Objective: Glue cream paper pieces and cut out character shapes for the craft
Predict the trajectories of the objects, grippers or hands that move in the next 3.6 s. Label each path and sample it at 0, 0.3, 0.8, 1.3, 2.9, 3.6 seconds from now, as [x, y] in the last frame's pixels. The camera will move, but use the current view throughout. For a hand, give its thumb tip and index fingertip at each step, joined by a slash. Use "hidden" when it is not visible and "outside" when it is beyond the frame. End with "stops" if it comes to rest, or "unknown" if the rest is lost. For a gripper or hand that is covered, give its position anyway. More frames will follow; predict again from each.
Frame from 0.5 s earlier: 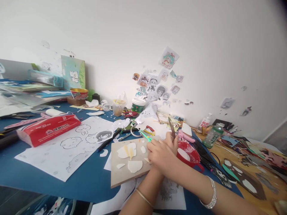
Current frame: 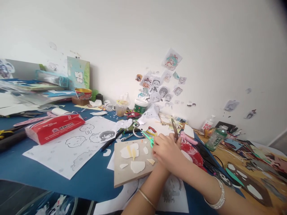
green-handled scissors: [151, 138] [152, 139] [156, 141] stops
thin yellow paper strip: [134, 154] [134, 154] [134, 154] [134, 154] [131, 148] [127, 142]
thin yellow paper strip: [129, 150] [129, 150] [129, 150] [129, 150] [127, 147] [126, 141]

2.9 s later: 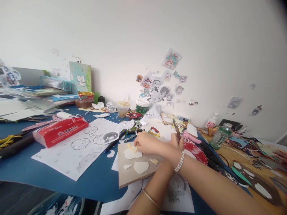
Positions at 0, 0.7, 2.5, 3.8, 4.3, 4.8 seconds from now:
long metal glue spatula: [178, 131] [177, 131] [176, 131] [165, 121] [163, 127] [161, 132]
large cream paper cutout: [133, 153] [133, 153] [133, 153] [158, 127] [171, 130] [190, 132]
thin yellow paper strip: [134, 149] [130, 143] [126, 144] stops
thin yellow paper strip: [130, 148] [129, 142] [124, 143] stops
left hand: [183, 138]/[179, 139] [181, 138]/[180, 140] [182, 137]/[179, 138] [185, 128]/[187, 125] unknown
right hand: [140, 145]/[136, 148] [140, 141]/[136, 145] [140, 147]/[138, 147] [167, 132]/[161, 132] [177, 143]/[176, 137] [191, 143]/[191, 139]

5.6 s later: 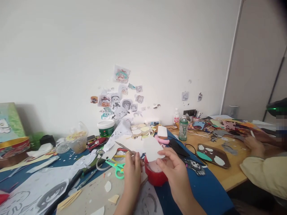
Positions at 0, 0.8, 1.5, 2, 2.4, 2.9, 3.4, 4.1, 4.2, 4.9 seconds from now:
long metal glue spatula: [129, 150] [129, 151] [128, 151] [137, 153] [125, 153] [121, 153] stops
large cream paper cutout: [152, 149] [175, 149] [169, 146] [163, 146] [160, 146] [159, 148] [156, 159] stops
left hand: [138, 152]/[137, 158] [138, 152]/[137, 158] [137, 152]/[137, 157] [145, 157]/[144, 161] [135, 153]/[135, 157] stops
right hand: [158, 157]/[158, 154] [179, 159]/[177, 159] [176, 149]/[176, 148] [171, 146]/[172, 147] [167, 145]/[166, 145] [165, 150]/[165, 149] [164, 155]/[162, 158] [162, 160]/[164, 165] [163, 159]/[165, 165] [162, 160]/[166, 165]

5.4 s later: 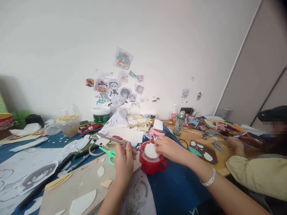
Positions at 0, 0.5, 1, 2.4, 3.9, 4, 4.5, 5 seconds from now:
large cream paper cutout: [151, 150] [151, 150] [153, 150] [154, 144] [154, 138] [152, 141] [153, 146] [155, 148]
right hand: [158, 150]/[160, 156] [159, 150]/[161, 157] [159, 144]/[159, 149] [161, 136]/[160, 140] [161, 135]/[157, 135] [158, 137]/[155, 137] [162, 146]/[159, 147] [168, 150]/[163, 151]

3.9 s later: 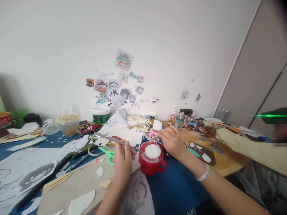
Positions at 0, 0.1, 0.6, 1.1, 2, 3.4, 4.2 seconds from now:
large cream paper cutout: [153, 139] [152, 141] [152, 147] [154, 149] [162, 149] [162, 158] [163, 157]
right hand: [160, 136]/[156, 135] [158, 138]/[154, 138] [161, 147]/[158, 147] [167, 151]/[162, 152] [174, 147]/[170, 150] [180, 165]/[170, 165] [181, 170]/[170, 167]

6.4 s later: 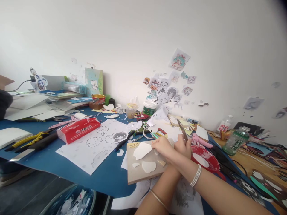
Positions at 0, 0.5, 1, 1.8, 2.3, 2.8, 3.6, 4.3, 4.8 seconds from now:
thin yellow paper strip: [132, 144] [132, 144] [132, 144] [132, 139] [136, 134] [178, 135] [202, 149] [203, 151] [205, 147]

